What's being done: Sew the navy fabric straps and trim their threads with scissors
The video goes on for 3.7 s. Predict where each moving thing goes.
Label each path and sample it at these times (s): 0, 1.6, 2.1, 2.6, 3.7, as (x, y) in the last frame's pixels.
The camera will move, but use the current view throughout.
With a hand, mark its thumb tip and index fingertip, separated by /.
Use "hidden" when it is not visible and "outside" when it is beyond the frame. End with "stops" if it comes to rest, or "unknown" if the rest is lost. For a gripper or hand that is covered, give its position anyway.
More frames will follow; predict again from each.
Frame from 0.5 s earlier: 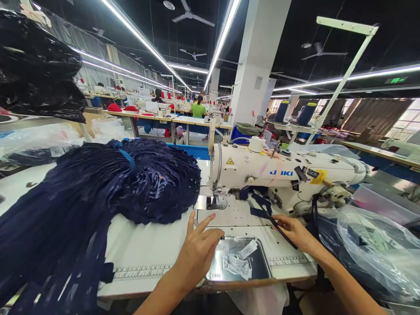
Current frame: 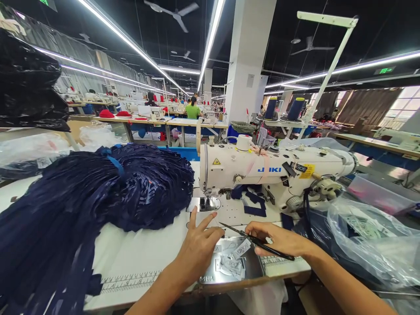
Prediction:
black scissors: (257, 242) (266, 231) stops
right hand: (253, 253)/(248, 242) (258, 227)/(255, 217) (260, 226)/(255, 218) (260, 227)/(256, 219) (259, 226)/(255, 222)

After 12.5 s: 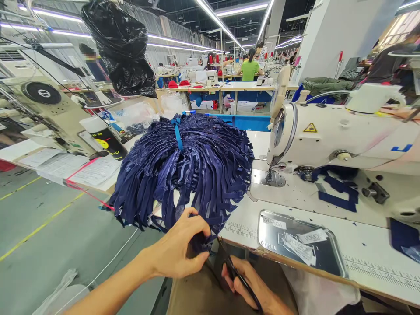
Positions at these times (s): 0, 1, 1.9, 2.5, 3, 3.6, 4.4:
black scissors: (235, 272) (231, 269) (223, 257) (222, 251) (210, 302) (209, 310) (224, 289)
bundle of navy fabric straps with blue tie: (182, 171) (182, 172) (179, 170) (179, 169) (179, 183) stops
left hand: (201, 250)/(208, 242) (200, 235)/(203, 241) (202, 228)/(212, 215) (204, 221)/(204, 224) (153, 276)/(144, 281) (176, 281)/(185, 280) (170, 299)/(185, 280)
right hand: (240, 283)/(228, 284) (234, 279)/(224, 281) (225, 260)/(214, 270) (226, 256)/(214, 267) outside outside (228, 304)/(219, 308)

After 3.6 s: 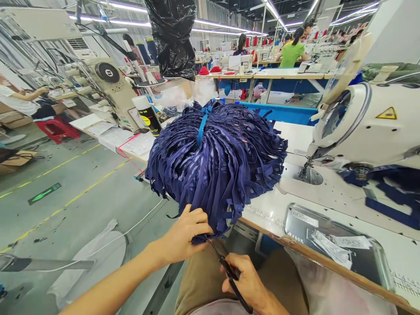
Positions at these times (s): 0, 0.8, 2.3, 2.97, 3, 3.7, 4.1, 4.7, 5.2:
black scissors: (228, 270) (244, 257) (241, 261) (236, 249) (236, 247) (240, 234) (242, 233) (246, 231) (245, 236)
bundle of navy fabric straps with blue tie: (211, 160) (214, 159) (217, 154) (214, 153) (214, 153) (215, 150) (213, 150) stops
left hand: (203, 238)/(210, 239) (200, 249)/(213, 238) (191, 243)/(195, 256) (194, 230)/(203, 226) (197, 230)/(206, 222) (224, 208)/(225, 213) (224, 202)/(235, 199) (225, 200)/(233, 202) (220, 203)/(224, 206)
right hand: (217, 291)/(225, 282) (249, 268)/(236, 271) (254, 278)/(233, 265) (240, 265)/(228, 260) (241, 261)/(227, 257) (244, 250)/(231, 244) (250, 244)/(231, 242) (254, 239)/(235, 239) (250, 245)/(236, 246)

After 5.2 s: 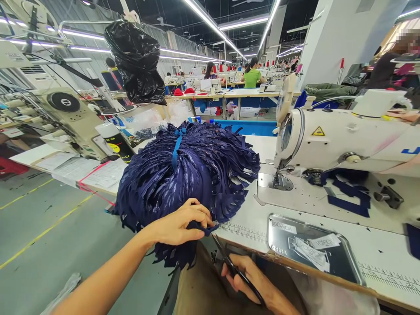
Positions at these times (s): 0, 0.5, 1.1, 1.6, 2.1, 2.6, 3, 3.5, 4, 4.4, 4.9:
black scissors: (232, 267) (228, 263) (199, 289) (188, 289) (218, 287) (219, 271) (225, 269) (220, 262) (222, 262) (220, 251) (218, 241)
bundle of navy fabric straps with blue tie: (186, 179) (182, 180) (177, 181) (175, 185) (185, 182) (187, 178) (187, 177) (186, 177) (183, 177) stops
left hand: (201, 235)/(205, 238) (198, 237)/(198, 238) (152, 237)/(153, 238) (144, 273)/(165, 244) (188, 249)/(191, 251) (191, 238)/(201, 231) (195, 235)/(198, 239) (190, 232)/(196, 227) (204, 229)/(197, 234) (196, 233)/(196, 239) (205, 215)/(213, 206)
right hand: (236, 279)/(225, 281) (222, 277)/(223, 278) outside/(198, 307) (184, 306)/(182, 303) (220, 304)/(210, 301) (222, 285)/(210, 284) (226, 281)/(217, 282) (224, 271)/(213, 278) (220, 276)/(215, 276) (224, 258)/(210, 265) (222, 246)/(205, 255)

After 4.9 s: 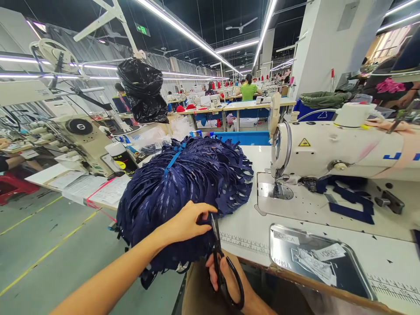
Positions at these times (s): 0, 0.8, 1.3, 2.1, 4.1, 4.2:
black scissors: (219, 254) (220, 273) outside outside (246, 305) (243, 307)
bundle of navy fabric straps with blue tie: (183, 191) (181, 190) (188, 203) stops
left hand: (206, 227)/(214, 217) (189, 240)/(187, 240) (159, 301)/(177, 281) (192, 282)/(196, 287) (211, 275)/(215, 282) (210, 277)/(214, 284)
right hand: (223, 258)/(207, 269) (222, 283)/(212, 292) outside outside outside outside

